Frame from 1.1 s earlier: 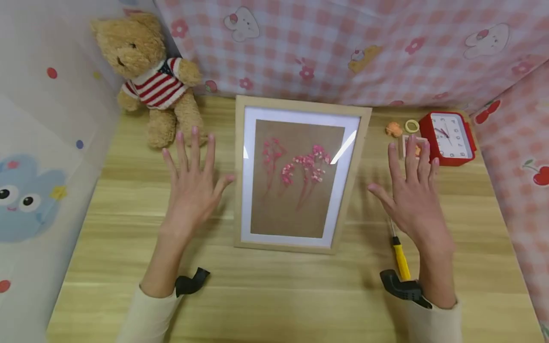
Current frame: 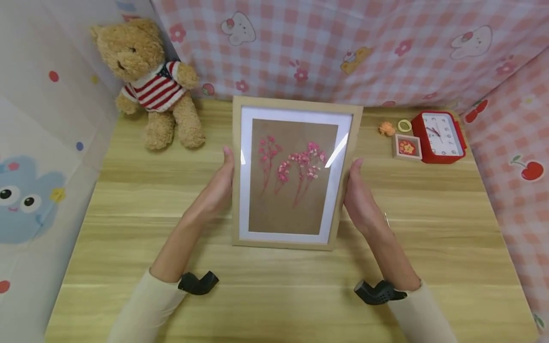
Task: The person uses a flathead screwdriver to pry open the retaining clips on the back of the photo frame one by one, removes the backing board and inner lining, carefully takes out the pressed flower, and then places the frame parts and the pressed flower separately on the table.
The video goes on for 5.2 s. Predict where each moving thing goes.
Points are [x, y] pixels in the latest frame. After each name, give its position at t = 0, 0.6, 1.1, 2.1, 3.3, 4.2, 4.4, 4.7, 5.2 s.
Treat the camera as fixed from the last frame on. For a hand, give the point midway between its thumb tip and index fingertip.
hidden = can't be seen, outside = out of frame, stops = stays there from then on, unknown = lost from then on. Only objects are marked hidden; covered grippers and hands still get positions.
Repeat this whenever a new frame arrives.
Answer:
wooden photo frame with black backing: [291, 174] [291, 161] [298, 156] [309, 193] [293, 213] stops
left hand: [231, 147] [220, 146] [216, 135] [230, 150] [238, 173] [248, 178] [250, 180] [254, 182] [256, 169]
right hand: [347, 156] [360, 147] [374, 145] [356, 157] [340, 168] [328, 175] [326, 175] [324, 175] [358, 192]

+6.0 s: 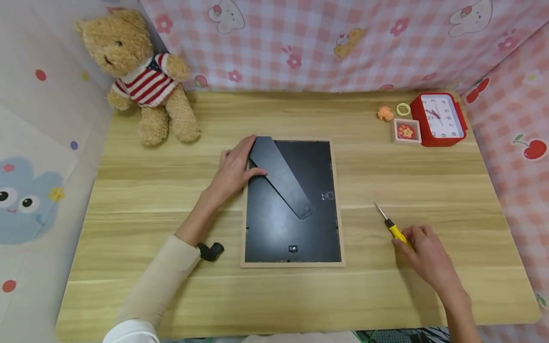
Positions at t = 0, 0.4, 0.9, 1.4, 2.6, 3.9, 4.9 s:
yellow-handled flathead screwdriver: [392, 227] [389, 210] [347, 178] [317, 162] [275, 157] [269, 153] [248, 145]
left hand: [261, 154] [261, 156] [260, 158] [257, 160] [252, 164] [253, 164] [253, 171]
right hand: [392, 238] [388, 219] [354, 179] [317, 153] [273, 158] [263, 155] [246, 151]

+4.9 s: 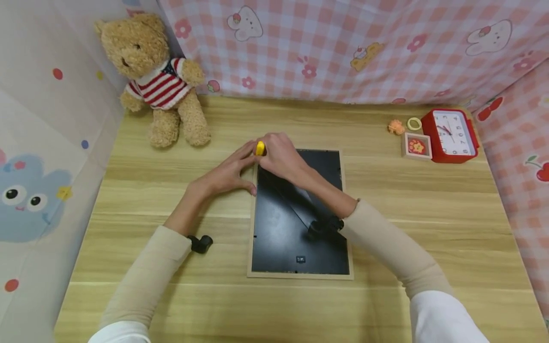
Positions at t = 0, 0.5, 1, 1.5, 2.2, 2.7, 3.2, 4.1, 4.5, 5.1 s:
wooden photo frame with black backing: [300, 212] [300, 212] [300, 212] [300, 212] [300, 212] [300, 212] [300, 212] [290, 191] [295, 189] [304, 179]
yellow-handled flathead screwdriver: [260, 152] [302, 168] [301, 228] [284, 235] [278, 231] [261, 224] [288, 195] [353, 146] [370, 159] [377, 192]
left hand: [262, 177] [261, 169] [253, 213] [252, 224] [251, 225] [251, 224] [252, 229] [227, 213] [227, 202] [250, 171]
right hand: [257, 157] [293, 168] [295, 225] [278, 234] [269, 231] [253, 228] [275, 198] [343, 149] [359, 164] [366, 197]

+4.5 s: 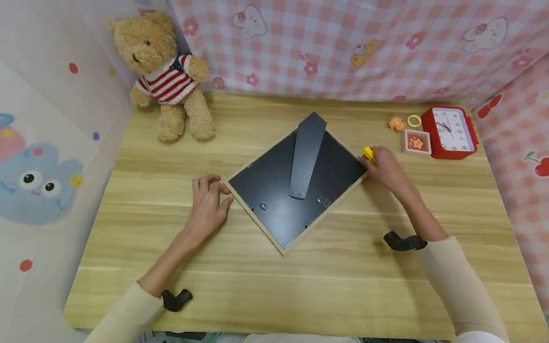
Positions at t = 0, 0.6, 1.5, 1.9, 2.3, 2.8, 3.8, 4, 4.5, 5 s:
wooden photo frame with black backing: [296, 183] [305, 174] [311, 177] stops
yellow-handled flathead screwdriver: [370, 155] [377, 188] [344, 170] [302, 163] [283, 164] [280, 164] [268, 163] [271, 159] [257, 156] [276, 164]
left hand: [230, 194] [253, 166] [254, 172] [255, 173] unknown
right hand: [359, 160] [367, 193] [337, 165] [294, 163] [275, 164] [271, 164] [258, 164] [260, 162] [253, 163] [265, 164]

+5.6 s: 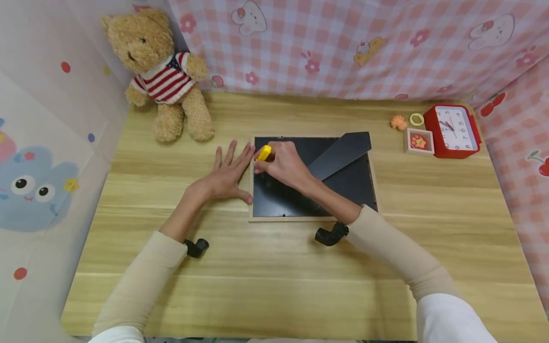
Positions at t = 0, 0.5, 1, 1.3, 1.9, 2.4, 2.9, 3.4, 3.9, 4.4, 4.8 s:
yellow-handled flathead screwdriver: [263, 155] [268, 146] [356, 124] [363, 128] [377, 165] [374, 197] [375, 189] [343, 150] [309, 141] [298, 143] [295, 140]
left hand: [255, 174] [254, 174] [256, 200] [254, 194] [245, 173] [269, 157] stops
right hand: [255, 162] [259, 152] [344, 128] [351, 135] [363, 171] [363, 205] [359, 194] [334, 146] [301, 141] [291, 143] [286, 142]

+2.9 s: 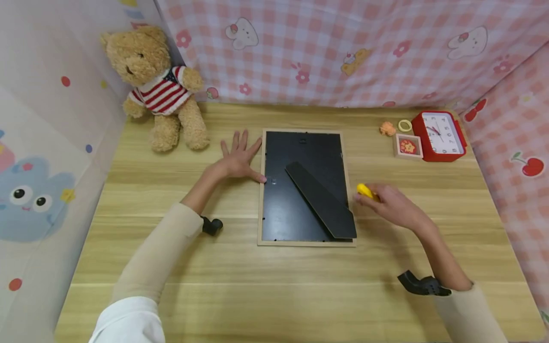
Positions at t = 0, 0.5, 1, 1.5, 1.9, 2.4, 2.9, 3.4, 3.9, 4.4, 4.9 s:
yellow-handled flathead screwdriver: [366, 191] [334, 155] [302, 147] [291, 150] [288, 147] [288, 150] [283, 141] [272, 137] [275, 136] [274, 137] [272, 133]
right hand: [351, 197] [325, 150] [294, 148] [284, 149] [279, 148] [279, 149] [274, 145] [265, 147] [266, 146] stops

